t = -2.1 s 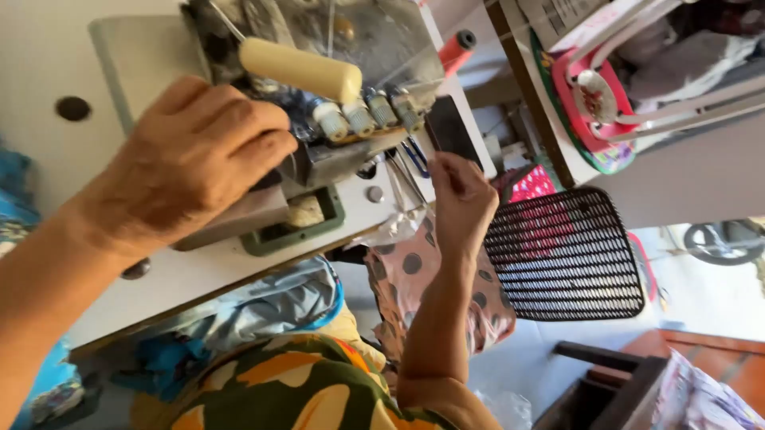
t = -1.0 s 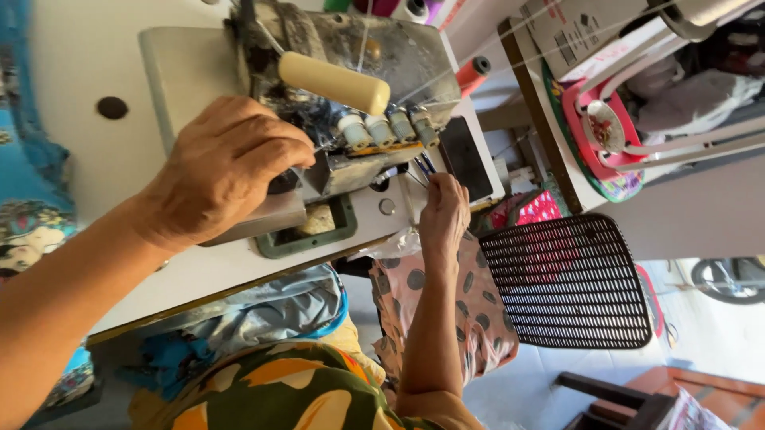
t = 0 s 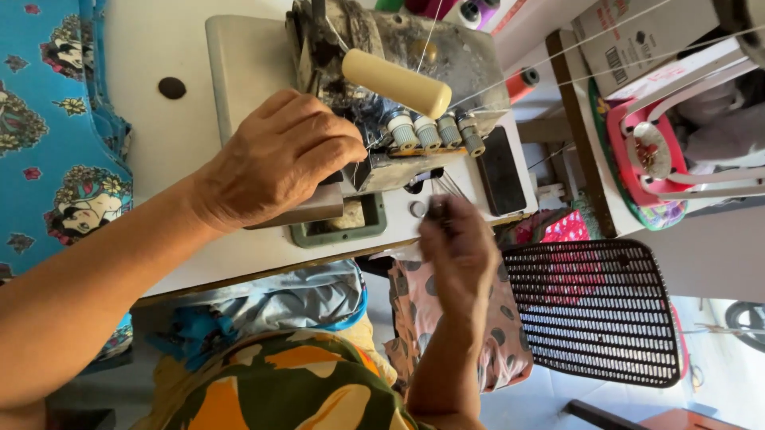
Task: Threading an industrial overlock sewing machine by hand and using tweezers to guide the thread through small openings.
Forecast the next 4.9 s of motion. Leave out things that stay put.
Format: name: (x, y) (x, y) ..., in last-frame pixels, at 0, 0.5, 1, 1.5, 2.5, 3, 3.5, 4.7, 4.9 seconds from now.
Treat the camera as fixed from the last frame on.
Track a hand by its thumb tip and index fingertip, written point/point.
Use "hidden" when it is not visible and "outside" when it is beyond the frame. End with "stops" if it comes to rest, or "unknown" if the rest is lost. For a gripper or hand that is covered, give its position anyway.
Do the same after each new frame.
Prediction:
blue and black thread snips: (438, 210) (369, 202) (460, 183) (477, 184) stops
white sewing thread: (359, 171) (358, 178) (369, 171) (376, 167) (390, 160) (389, 148) (395, 151) (376, 158) (378, 157)
left hand: (357, 148)/(357, 153) (357, 158)/(358, 152) (364, 149)/(365, 142) (387, 155)/(377, 150) (377, 137)/(368, 145) (375, 128)/(373, 136) (383, 131)/(384, 145) (349, 139)/(378, 149) (360, 169)/(390, 149)
right hand: (427, 223)/(434, 201) (356, 205)/(350, 202) (463, 183)/(482, 167) (380, 178)/(381, 174) (392, 171)/(389, 169) (400, 161)/(372, 160) (398, 161)/(370, 169) (395, 188)/(369, 170) (396, 193)/(370, 174)

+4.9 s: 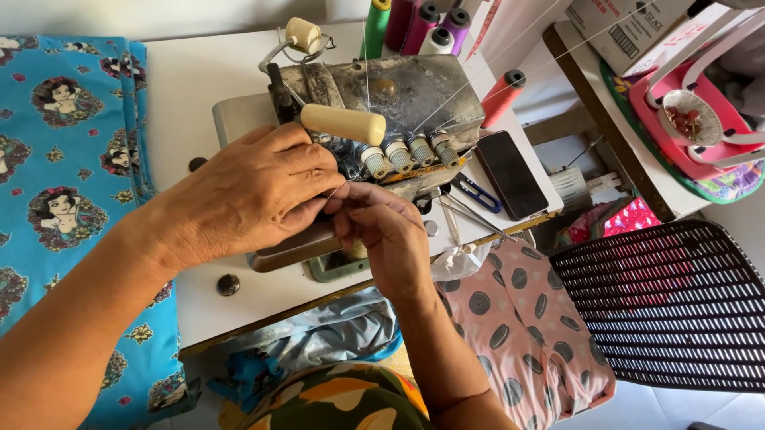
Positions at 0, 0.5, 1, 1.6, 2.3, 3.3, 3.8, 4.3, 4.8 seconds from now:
left hand: (322, 205)/(342, 183) (329, 190)/(336, 186) (328, 189)/(334, 185) (323, 187)/(332, 181) (327, 190)/(337, 171) (323, 195)/(321, 180) (328, 191)/(334, 172) (325, 193)/(336, 177) (323, 187)/(330, 183)
right hand: (359, 219)/(331, 206) (351, 206)/(330, 204) (344, 203)/(325, 201) (340, 200)/(339, 189) (345, 190)/(338, 195) (344, 192)/(338, 190) (338, 194)/(330, 194) (338, 195)/(330, 195) (338, 190)/(334, 189)

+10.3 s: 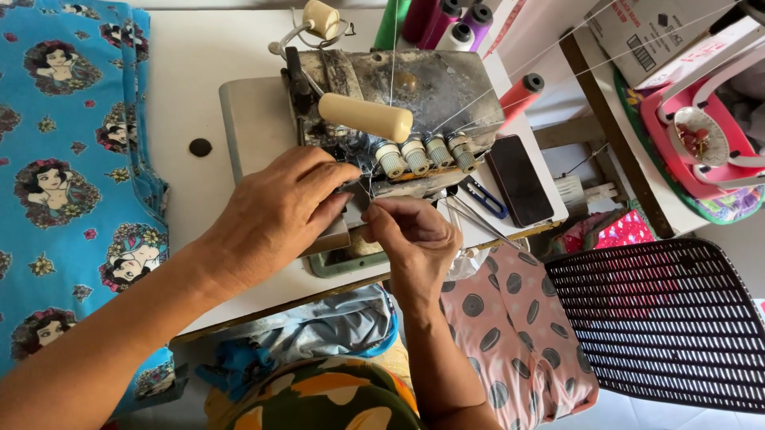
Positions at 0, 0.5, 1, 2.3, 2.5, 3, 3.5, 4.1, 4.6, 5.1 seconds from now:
white sewing thread: (368, 191) (373, 198) (369, 208) (360, 201) (357, 208) (366, 202) (362, 187) (363, 197) (340, 200) (333, 213)
left hand: (342, 196)/(353, 174) (350, 195)/(361, 183) (358, 174)/(352, 192) (353, 180)/(354, 168) (346, 176)/(346, 174) (348, 196)/(354, 197) (344, 208)/(348, 211) (331, 208)/(346, 186) (325, 208)/(314, 192) (307, 221)/(305, 224)
right hand: (373, 210)/(369, 210) (378, 223)/(379, 225) (373, 226)/(375, 228) (360, 231)/(355, 232) (358, 237)/(356, 240) (385, 214)/(372, 198) (368, 193)/(369, 206) (384, 193)/(383, 199) (369, 198)/(362, 202) (368, 207)/(357, 204)

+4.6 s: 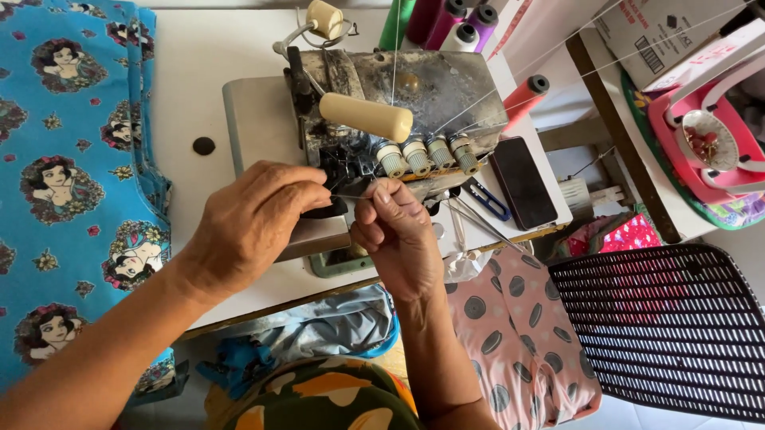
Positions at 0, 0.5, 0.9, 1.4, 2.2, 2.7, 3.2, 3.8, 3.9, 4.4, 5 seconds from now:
white sewing thread: (348, 196) (339, 209) (337, 215) (364, 193) (379, 187) (372, 188) (374, 173) (355, 187) (352, 190) (341, 194) (307, 204)
left hand: (333, 204)/(323, 187) (315, 217)/(313, 219) (334, 223)/(334, 226) (335, 212)/(365, 192) (361, 180)/(365, 178) (356, 160)/(352, 171) (368, 160)/(357, 164) (300, 156)/(295, 159) (307, 160)/(295, 167) (314, 179)/(292, 182) (306, 185)/(290, 181)
right hand: (377, 195)/(370, 199) (375, 204)/(365, 201) (350, 221)/(344, 215) (357, 218)/(352, 215) (382, 205)/(378, 205) (376, 202)/(372, 208) (362, 196)/(370, 175) (366, 203)/(361, 215) (362, 209)/(357, 215) (354, 225)/(354, 236) (321, 224)/(317, 213)

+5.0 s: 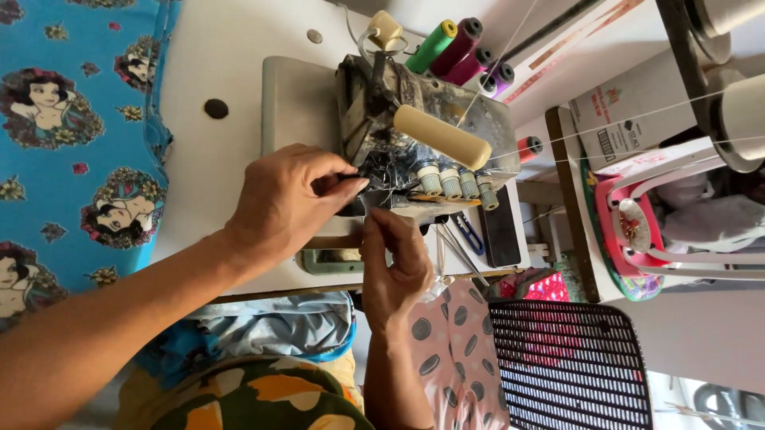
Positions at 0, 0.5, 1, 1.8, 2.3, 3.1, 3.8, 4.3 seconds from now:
white sewing thread: (369, 203) (390, 211) hidden hidden hidden hidden hidden hidden
cream sewing machine lamp: (442, 137) (442, 137) (442, 137) (442, 137) (442, 137) (403, 133) (395, 174) (406, 179)
metal presser foot arm: (360, 141) (363, 151) (360, 144) (359, 144) (359, 141) (284, 113) stops
left hand: (363, 184)/(350, 176) (354, 193)/(339, 192) (356, 212)/(333, 205) (342, 204)/(325, 198) (329, 202)/(316, 196) (311, 200)/(311, 191) (333, 203)/(336, 188) (336, 200)/(341, 186)
right hand: (371, 224)/(373, 213) (524, 326)/(515, 306) (364, 120)/(401, 88) (362, 158)/(398, 121) (352, 145)/(391, 109) (394, 226)/(415, 135) (337, 222)/(403, 207) (529, 189)/(507, 193)

